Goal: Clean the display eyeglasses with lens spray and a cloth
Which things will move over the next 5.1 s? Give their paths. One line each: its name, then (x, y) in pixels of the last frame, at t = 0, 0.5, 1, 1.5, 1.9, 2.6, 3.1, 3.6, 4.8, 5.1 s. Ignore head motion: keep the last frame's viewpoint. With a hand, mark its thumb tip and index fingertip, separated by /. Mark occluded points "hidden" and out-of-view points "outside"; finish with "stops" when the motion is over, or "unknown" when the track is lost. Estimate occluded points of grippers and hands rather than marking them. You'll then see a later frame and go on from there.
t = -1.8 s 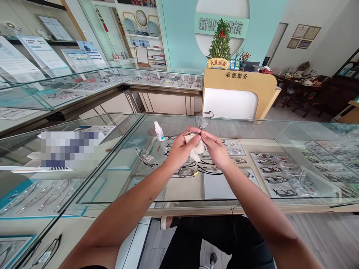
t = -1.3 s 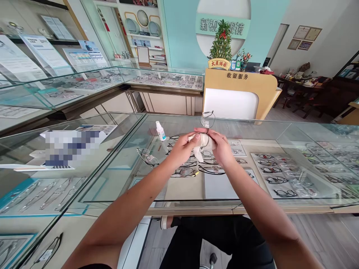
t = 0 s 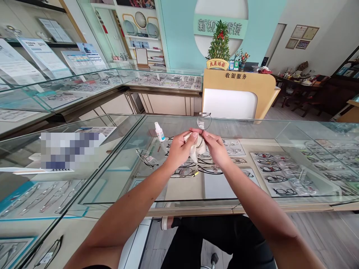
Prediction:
round thin-framed eyeglasses: (202, 131) (205, 130) (205, 130) (203, 132) (207, 129) (214, 125) (206, 132) (203, 136) (196, 72) (203, 74)
cream cleaning cloth: (196, 146) (198, 143) (199, 142) (195, 146) (197, 145) (180, 134) (182, 131) (185, 143) (162, 101) (169, 100)
left hand: (199, 132)/(199, 141) (203, 137)/(204, 138) (207, 142)/(203, 140) (201, 133)/(201, 137) (200, 134)/(202, 140) (181, 130)/(173, 134) (180, 132)/(185, 127) (201, 143)/(194, 123) (194, 90)/(157, 59) (194, 92)/(168, 63)
right hand: (203, 132)/(192, 131) (206, 130)/(196, 130) (205, 130)/(195, 131) (202, 134)/(191, 133) (207, 130)/(201, 131) (216, 125)/(211, 131) (209, 131)/(207, 141) (207, 136)/(206, 147) (211, 89)/(231, 54) (215, 90)/(232, 63)

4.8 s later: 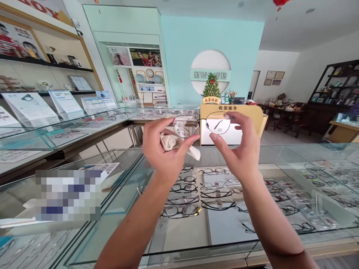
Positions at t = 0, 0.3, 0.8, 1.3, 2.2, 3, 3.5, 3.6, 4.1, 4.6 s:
cream cleaning cloth: (177, 144) (181, 143) (184, 145) (182, 143) (183, 146) (184, 148) (184, 148) (184, 147) (183, 142) (183, 143)
left hand: (200, 134)/(175, 118) (200, 134)/(182, 119) (196, 133)/(182, 115) (193, 131)/(177, 115) (197, 133)/(179, 118) (200, 135)/(181, 120) (200, 134)/(182, 118) (198, 133)/(181, 118) (194, 130)/(180, 114) (195, 130)/(180, 115)

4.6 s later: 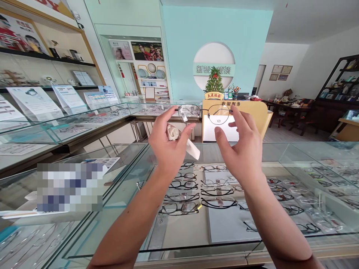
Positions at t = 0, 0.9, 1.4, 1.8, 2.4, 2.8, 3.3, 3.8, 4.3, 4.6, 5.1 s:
round thin-framed eyeglasses: (204, 113) (202, 113) (205, 114) (202, 111) (200, 117) (204, 117) (204, 117) (206, 118) (215, 128) (217, 131) (216, 137)
cream cleaning cloth: (180, 138) (178, 138) (179, 140) (179, 139) (178, 140) (181, 140) (182, 140) (184, 140) (191, 144) (191, 145) (190, 152)
left hand: (193, 125)/(177, 108) (191, 124)/(176, 107) (196, 127)/(178, 109) (192, 124)/(174, 105) (191, 127)/(167, 109) (195, 126)/(175, 111) (196, 126)/(177, 111) (198, 127)/(181, 112) (208, 133)/(196, 116) (211, 138)/(201, 118) (213, 146)/(200, 122)
right hand: (218, 129)/(226, 104) (215, 129)/(223, 104) (217, 126)/(223, 106) (216, 126)/(224, 103) (235, 120)/(225, 108) (231, 114)/(224, 115) (231, 115)/(222, 116) (233, 114)/(222, 112) (220, 127)/(216, 128) (220, 132)/(217, 136) (218, 137)/(216, 140)

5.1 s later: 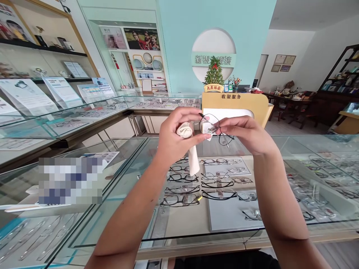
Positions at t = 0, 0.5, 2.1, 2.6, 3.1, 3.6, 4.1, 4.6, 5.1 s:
round thin-framed eyeglasses: (217, 129) (218, 119) hidden hidden hidden (214, 123) (213, 121) (208, 122) (204, 118)
cream cleaning cloth: (190, 145) (193, 148) hidden hidden (210, 167) (206, 154) (204, 150) (199, 146) (195, 144)
left hand: (214, 139)/(200, 114) (212, 125)/(203, 127) unknown
right hand: (219, 130)/(217, 133) (220, 120)/(215, 123) (220, 129)/(213, 134) (211, 129)/(206, 134) (220, 131)/(211, 135) (214, 128)/(213, 135) (215, 125)/(214, 129) (211, 126)/(212, 132) (228, 118)/(225, 122)

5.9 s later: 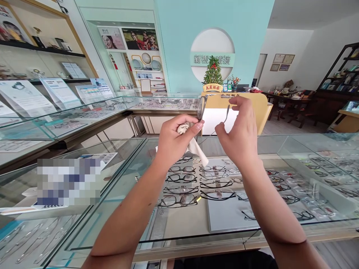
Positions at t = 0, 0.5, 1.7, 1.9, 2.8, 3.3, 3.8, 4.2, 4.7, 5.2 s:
round thin-framed eyeglasses: (202, 118) (177, 103) (217, 121) (220, 140) (214, 144) (214, 144) (213, 145) (215, 145) (215, 145) (208, 151)
cream cleaning cloth: hidden (182, 139) (188, 179) (185, 185) (181, 191) stops
small white spray bottle: (157, 149) (157, 149) (157, 149) (157, 149) (160, 153) (161, 155) (159, 152) (171, 150) (173, 161) (182, 161)
left hand: (205, 122)/(200, 126) (180, 106)/(182, 112) (185, 143)/(186, 131) (186, 158)/(188, 150) (180, 148)/(180, 145) (163, 147)/(150, 141) (166, 151)/(159, 148) (167, 136)/(173, 146) (161, 137)/(171, 158) (177, 137)/(184, 164)
right hand: (225, 123)/(223, 99) (218, 126)/(216, 130) (213, 131)/(210, 124) (214, 145)/(212, 139) (210, 151)/(208, 146) (210, 152)/(207, 146) (211, 152)/(208, 147) (213, 150)/(209, 146) (212, 151)/(209, 147) (206, 155)/(202, 155)

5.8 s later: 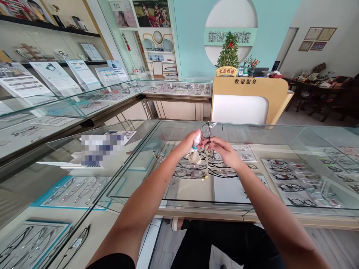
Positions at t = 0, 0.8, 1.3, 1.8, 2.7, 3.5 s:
round thin-framed eyeglasses: (208, 139) (216, 131) stops
small white spray bottle: (197, 140) (202, 146) (192, 135) (179, 129) (171, 134) (171, 135)
left hand: (200, 130)/(201, 142) (208, 138)/(202, 152) (194, 124)/(196, 138) (183, 131)/(182, 128) (176, 137)/(173, 133) (190, 146)/(196, 148)
right hand: (209, 143)/(203, 147) (216, 134)/(210, 137) stops

